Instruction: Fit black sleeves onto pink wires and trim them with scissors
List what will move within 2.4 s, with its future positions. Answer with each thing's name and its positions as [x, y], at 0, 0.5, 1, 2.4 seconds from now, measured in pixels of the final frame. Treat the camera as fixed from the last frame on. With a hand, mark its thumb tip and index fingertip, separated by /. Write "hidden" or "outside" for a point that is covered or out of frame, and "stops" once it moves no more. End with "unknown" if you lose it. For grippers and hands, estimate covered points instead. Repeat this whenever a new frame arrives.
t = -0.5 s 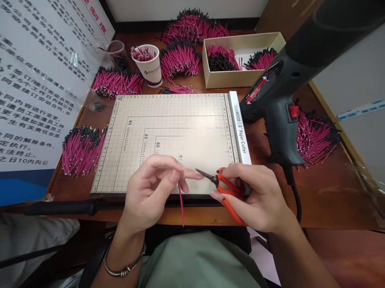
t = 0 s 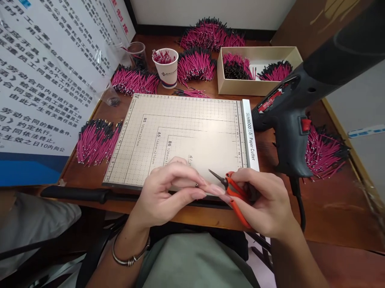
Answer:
orange-handled scissors: [232, 189] [230, 188] [229, 189] [231, 180]
left hand: [208, 195]/[207, 187] [214, 206]/[209, 207] [207, 195]/[207, 197] [200, 176]/[196, 166]
right hand: [224, 187]/[238, 195] [225, 187]/[236, 195] [226, 187]/[236, 195] [228, 179]/[235, 180]

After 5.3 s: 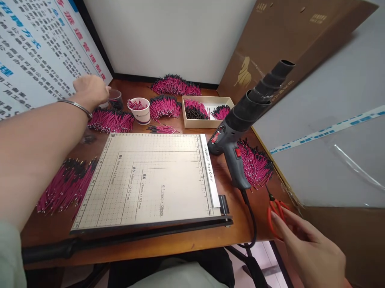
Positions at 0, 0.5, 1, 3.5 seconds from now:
orange-handled scissors: [276, 210] [264, 207] [262, 211] [262, 211]
right hand: [270, 211]/[275, 210] [268, 210]/[265, 203] [211, 213]/[209, 198] unknown

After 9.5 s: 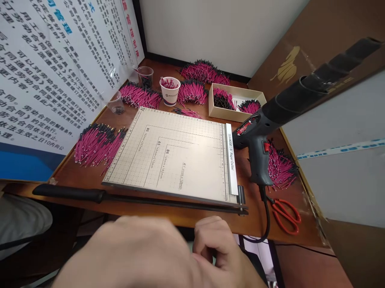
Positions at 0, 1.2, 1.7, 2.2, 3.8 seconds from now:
left hand: [174, 227]/[183, 227] [105, 232]/[108, 251] [92, 169]/[101, 163] [95, 140]/[92, 140] [87, 142]/[78, 146]

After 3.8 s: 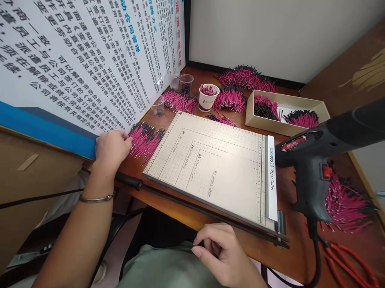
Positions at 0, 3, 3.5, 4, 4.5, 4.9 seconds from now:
left hand: [133, 137]/[126, 140] [144, 130]/[142, 124] [143, 135]/[140, 129] [123, 143]/[130, 129] [120, 146]/[126, 133] [122, 144]/[126, 136]

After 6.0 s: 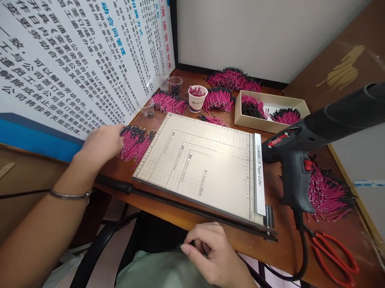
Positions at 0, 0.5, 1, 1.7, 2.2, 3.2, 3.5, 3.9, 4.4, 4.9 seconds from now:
pink wire with black sleeve: hidden hidden hidden hidden hidden [195, 190] [199, 192] [195, 200] [192, 202] [155, 157]
right hand: [182, 242]/[187, 251] [183, 243]/[187, 251] [183, 243]/[187, 251] [183, 243]/[187, 253] [183, 242]/[188, 251] [194, 204]/[187, 211] [191, 208]/[186, 216] [192, 219]/[186, 230] [192, 220]/[187, 232] [191, 222]/[186, 229]

